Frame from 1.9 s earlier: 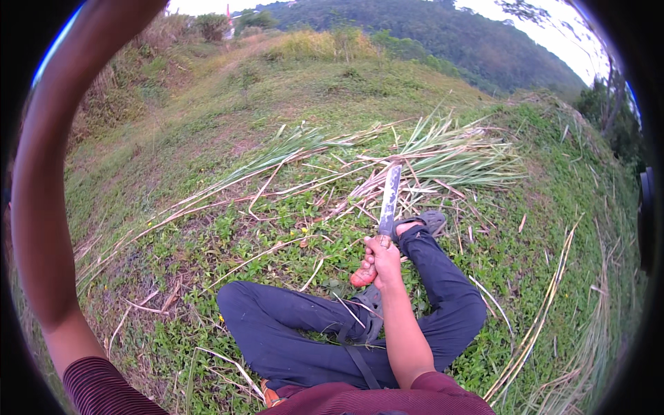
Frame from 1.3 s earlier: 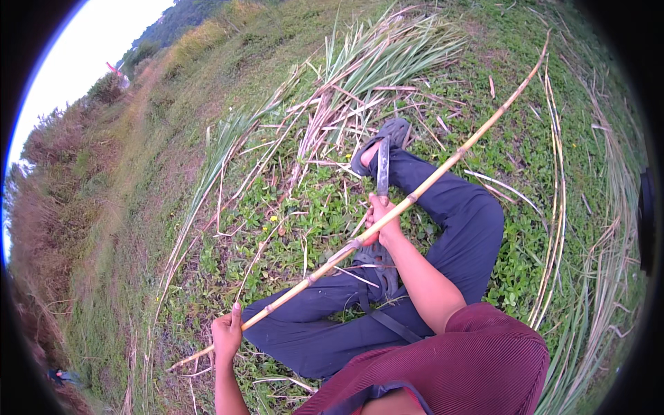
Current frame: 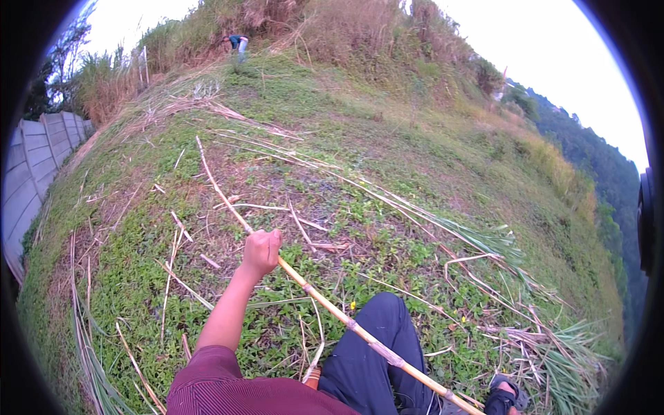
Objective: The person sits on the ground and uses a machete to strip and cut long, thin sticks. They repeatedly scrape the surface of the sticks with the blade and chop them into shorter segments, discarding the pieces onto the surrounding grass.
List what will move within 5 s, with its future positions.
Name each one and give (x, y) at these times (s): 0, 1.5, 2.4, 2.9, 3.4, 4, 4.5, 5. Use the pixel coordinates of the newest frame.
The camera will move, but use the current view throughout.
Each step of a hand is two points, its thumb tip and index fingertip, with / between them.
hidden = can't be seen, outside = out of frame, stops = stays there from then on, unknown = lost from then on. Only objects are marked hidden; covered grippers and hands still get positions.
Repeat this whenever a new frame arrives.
machete with orange handle: hidden (491, 381) (494, 343) (474, 325) (460, 326) (428, 323) (472, 326) (497, 337)
long yellow cane stalk: (309, 289) (306, 290) (428, 350) (418, 307) (399, 292) (368, 276) (372, 285) (372, 286)
left hand: (272, 231)/(273, 244) (226, 220)/(221, 220) (443, 354)/(428, 353) (410, 308)/(403, 303) (353, 275)/(354, 271) (323, 255)/(322, 253) (329, 268)/(328, 267) (274, 248)/(275, 246)
right hand: (521, 391)/(515, 399) (498, 366)/(497, 370) (484, 346)/(474, 355) (464, 343)/(464, 353) (458, 350)/(466, 352) (434, 351)/(447, 349) (458, 350)/(466, 353) (482, 351)/(486, 356)

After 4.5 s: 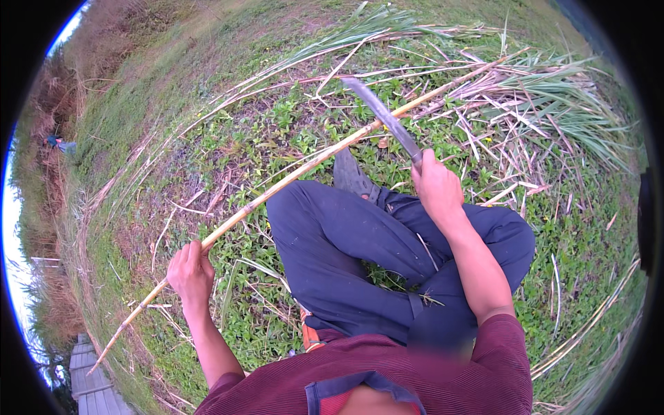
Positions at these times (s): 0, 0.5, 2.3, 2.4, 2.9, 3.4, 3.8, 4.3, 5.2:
machete with orange handle: (400, 134) (450, 119) (398, 144) (390, 155) (420, 128) (388, 145) (408, 112) (439, 120) (433, 127)
long yellow cane stalk: (249, 209) (267, 194) (265, 195) (265, 194) (267, 190) (267, 185) (271, 185) (267, 186) (288, 169)
left hand: (200, 247)/(197, 249) (170, 275)/(168, 274) (162, 293)/(162, 291) (162, 293)/(163, 290) (167, 290)/(167, 290) (177, 280)/(178, 289) (180, 278)/(178, 289) (172, 283)/(173, 289) (331, 142)/(324, 135)
right hand: (409, 173)/(422, 168) (446, 146)/(456, 148) (416, 172)/(425, 167) (417, 169)/(426, 165) (425, 160)/(435, 156) (412, 162)/(420, 156) (417, 142)/(426, 137) (436, 141)/(444, 147) (432, 149)/(440, 157)

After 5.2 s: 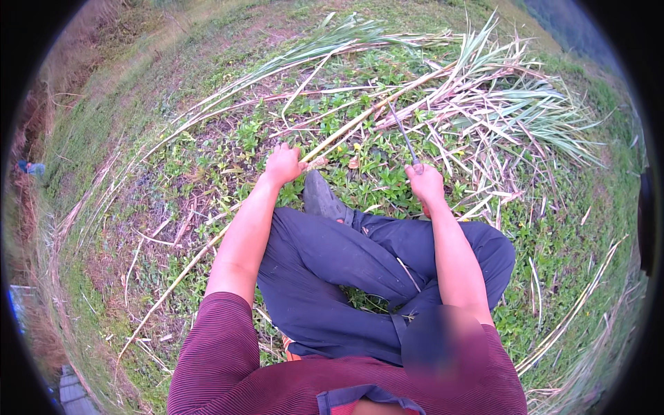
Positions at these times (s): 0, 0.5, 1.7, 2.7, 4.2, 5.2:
machete with orange handle: (408, 143) (397, 135) (434, 112) (414, 120) (344, 171) (435, 133)
long yellow cane stalk: (259, 192) (258, 189) (273, 198) (271, 180) (289, 178) (298, 230)
left hand: (303, 162)/(295, 154) (300, 158)/(294, 156) (248, 215)/(246, 238) (249, 218)/(242, 216) (211, 261)/(211, 257) (194, 321)/(187, 310)
right hand: (407, 166)/(415, 173) (398, 161)/(406, 168) (422, 156)/(437, 155) (402, 166)/(419, 160) (376, 188)/(385, 179) (401, 153)/(410, 156)

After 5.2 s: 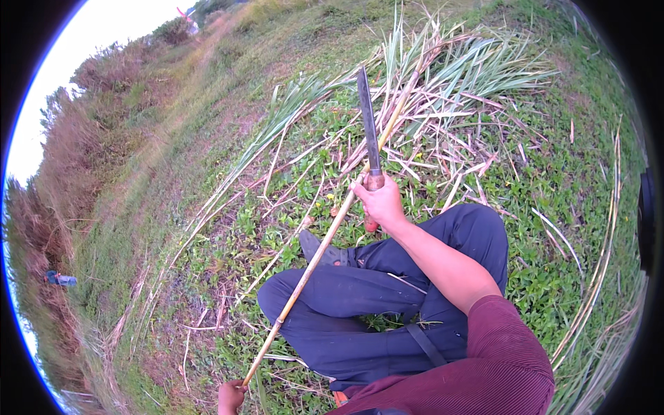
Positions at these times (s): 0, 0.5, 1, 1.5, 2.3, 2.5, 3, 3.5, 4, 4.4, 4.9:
machete with orange handle: (373, 154) (353, 146) (389, 167) (422, 183) (485, 103) (468, 114) (462, 122) (489, 87) (441, 119) (475, 114) (416, 133)
long yellow cane stalk: (303, 282) (325, 233) (319, 249) (338, 278) (350, 271) (344, 272) (349, 282) (341, 276) (328, 280) (271, 348) (271, 376)
left hand: (247, 386)/(239, 378) (327, 246)/(318, 263) (312, 273)/(303, 286) (334, 294)/(324, 303) (333, 303)/(325, 312) (330, 302)/(321, 311) (338, 305)/(328, 316) (330, 305)/(316, 323) (330, 304)/(311, 322) (339, 265)/(326, 275) (260, 348)/(244, 358)
right hand: (354, 185)/(364, 184) (351, 185)/(360, 182) (425, 176)/(433, 164) (455, 200)/(465, 189) (499, 135)/(508, 133) (489, 140)/(499, 136) (495, 125)/(503, 118) (498, 122)/(508, 124) (469, 130)/(477, 130) (458, 118)/(458, 133) (408, 165)/(418, 161)

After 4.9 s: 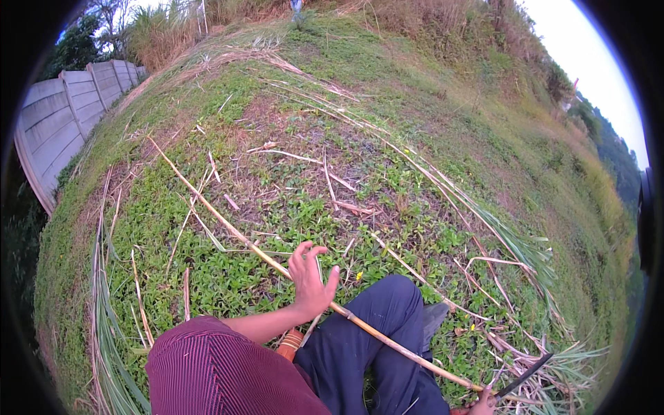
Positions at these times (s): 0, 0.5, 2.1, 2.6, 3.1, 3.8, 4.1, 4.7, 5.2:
machete with orange handle: (508, 389) (506, 393) (485, 398) (471, 396) stops
long yellow cane stalk: (303, 284) (278, 271) hidden hidden hidden outside outside hidden hidden
left hand: (336, 274)/(323, 255) (269, 251)/(275, 260) unknown
right hand: (485, 387)/(485, 393) (488, 399)/(487, 396) (479, 392)/(470, 393) (525, 390)/(554, 386) unknown

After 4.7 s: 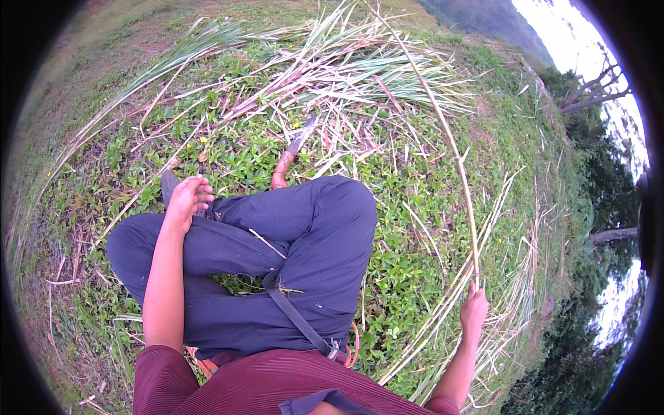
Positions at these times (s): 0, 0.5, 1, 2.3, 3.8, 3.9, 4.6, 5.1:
long yellow cane stalk: (474, 244) (506, 251) (447, 307) hidden hidden hidden hidden hidden
left hand: (199, 177)/(206, 181) (203, 180)/(211, 186) (200, 183)/(208, 189) (164, 255)/(141, 231) (89, 308)/(75, 294) (76, 324)/(67, 308) (169, 267)/(119, 249) (155, 248)/(117, 250)
right hand: (473, 284)/(473, 298) (500, 281)/(496, 302) (426, 328)/(419, 342) (353, 185)/(378, 169) (189, 217)/(198, 200) (189, 217)/(197, 200) (169, 222)/(175, 203) (185, 219)/(189, 200)

